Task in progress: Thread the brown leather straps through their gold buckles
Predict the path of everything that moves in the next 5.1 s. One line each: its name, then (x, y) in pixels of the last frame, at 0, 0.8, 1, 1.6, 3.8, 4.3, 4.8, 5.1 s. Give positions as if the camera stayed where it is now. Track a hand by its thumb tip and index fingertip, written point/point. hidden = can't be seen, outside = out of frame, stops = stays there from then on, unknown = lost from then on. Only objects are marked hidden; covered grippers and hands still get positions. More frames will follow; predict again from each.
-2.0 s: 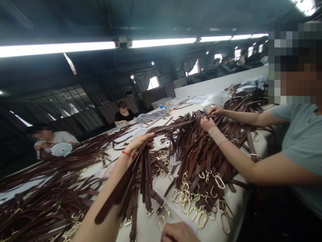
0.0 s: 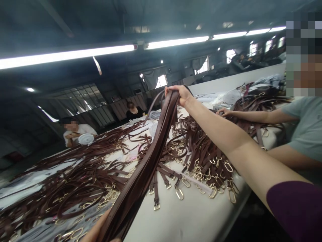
bundle of brown leather straps: (158, 143) (102, 185) (81, 191) (119, 213) outside stops
right hand: (169, 87)/(167, 87) (92, 124)/(88, 124) (79, 116)/(73, 117) (144, 170)/(145, 171) outside outside unknown

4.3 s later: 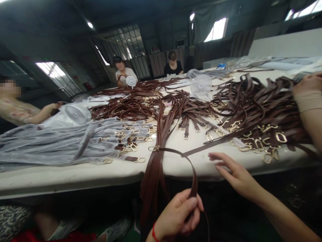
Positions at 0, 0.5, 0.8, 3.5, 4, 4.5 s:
long brown leather strap with gold clasp: (194, 182) (168, 233) (161, 194) (133, 217) (190, 163) (223, 151)
left hand: (194, 197)/(199, 208) outside (123, 210)/(123, 212) (104, 192)/(110, 189) (187, 153)/(196, 160) (192, 128)/(191, 129)
right hand: (216, 168)/(207, 157) (197, 232)/outside (202, 195)/(205, 202) unknown

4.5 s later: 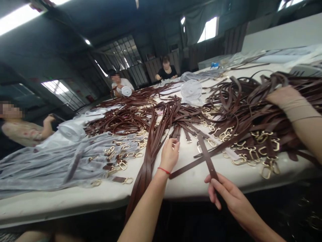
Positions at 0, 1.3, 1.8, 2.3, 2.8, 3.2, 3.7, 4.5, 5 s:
long brown leather strap with gold clasp: (212, 171) (207, 187) (213, 186) (206, 172) (198, 159) (193, 149) (194, 152) (211, 156) (212, 157)
short brown strap with gold buckle: (176, 133) (189, 175) (169, 125) (160, 91) (143, 90) (161, 70) (161, 79) (132, 116) (138, 136)
short brown strap with gold buckle: hidden (166, 165) (166, 165) (168, 131) (153, 136) (174, 132) (173, 131) (195, 145) (190, 170)
left hand: (180, 143)/(180, 143) (196, 189)/(197, 190) (170, 116)/(171, 118) (152, 60)/(153, 62) (141, 45)/(142, 48) (149, 4)/(151, 11) (149, 27)/(150, 26) (140, 100)/(136, 103) (146, 123)/(141, 131)
right hand: (212, 179)/(205, 183) (208, 190)/(204, 192) (215, 190)/(210, 192) unknown

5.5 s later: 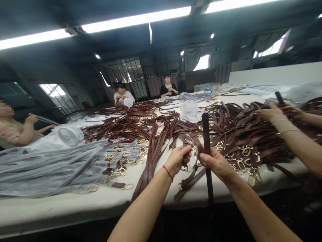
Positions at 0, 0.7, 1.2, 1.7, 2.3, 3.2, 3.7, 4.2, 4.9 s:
long brown leather strap with gold clasp: (208, 165) (197, 176) (191, 182) (197, 202) (198, 229) hidden hidden (184, 208) (187, 195)
short brown strap with gold buckle: (186, 159) (155, 175) (168, 194) (167, 187) (164, 185) (156, 172) (159, 175) (162, 177) (166, 176)
short brown strap with gold buckle: (191, 177) (186, 154) (184, 145) stops
left hand: (193, 146)/(190, 151) (160, 172)/(163, 173) (178, 204)/(181, 199) (176, 201)/(181, 199) (170, 192)/(172, 191) (157, 181)/(167, 176) unknown

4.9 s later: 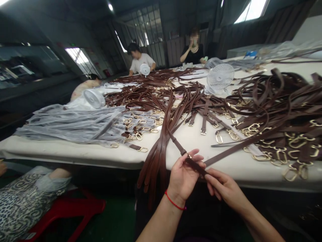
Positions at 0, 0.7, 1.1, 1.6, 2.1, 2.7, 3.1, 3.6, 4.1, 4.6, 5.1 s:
long brown leather strap with gold clasp: (200, 170) (215, 172) (221, 180) (223, 186) (220, 195) (218, 186) (219, 187) (212, 182) (212, 182) (213, 185) (209, 183)
short brown strap with gold buckle: (181, 148) (191, 155) (196, 161) (194, 157) (187, 154) (183, 154) (183, 154) (183, 151) (185, 150) (184, 153) (184, 153)
left hand: (187, 154)/(196, 151) (199, 168)/(206, 169) (210, 178)/(213, 179) (209, 174)/(211, 172) (200, 162)/(203, 161) (195, 159)/(199, 157) (197, 159)/(199, 157) (198, 161)/(198, 156) (204, 163)/(202, 157) (202, 162)/(201, 158) (205, 166)/(204, 158)
right hand: (206, 175)/(202, 177) (212, 178)/(205, 174) (218, 189)/(210, 180) (225, 184)/(214, 184) (225, 193)/(221, 201) (225, 189)/(219, 194) (226, 189)/(220, 195) (218, 187)/(215, 193) (217, 186)/(211, 189) (217, 189)/(212, 190) (213, 186)/(205, 185)

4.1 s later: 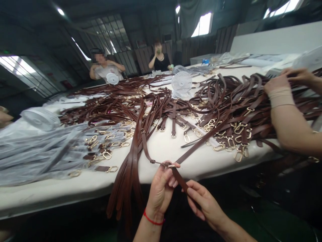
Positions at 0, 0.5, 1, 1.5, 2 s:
long brown leather strap with gold clasp: (183, 185) (185, 188) (181, 188) (177, 189) (178, 189)
left hand: (171, 170)/(170, 164) (169, 169)/(170, 164) (171, 173)/(172, 164) (167, 175)/(172, 171) (176, 184)/(179, 178)
right hand: (188, 188)/(184, 192) (188, 191)/(185, 193) (184, 190)/(178, 190) (181, 195)/(179, 197) (179, 198)/(179, 208)

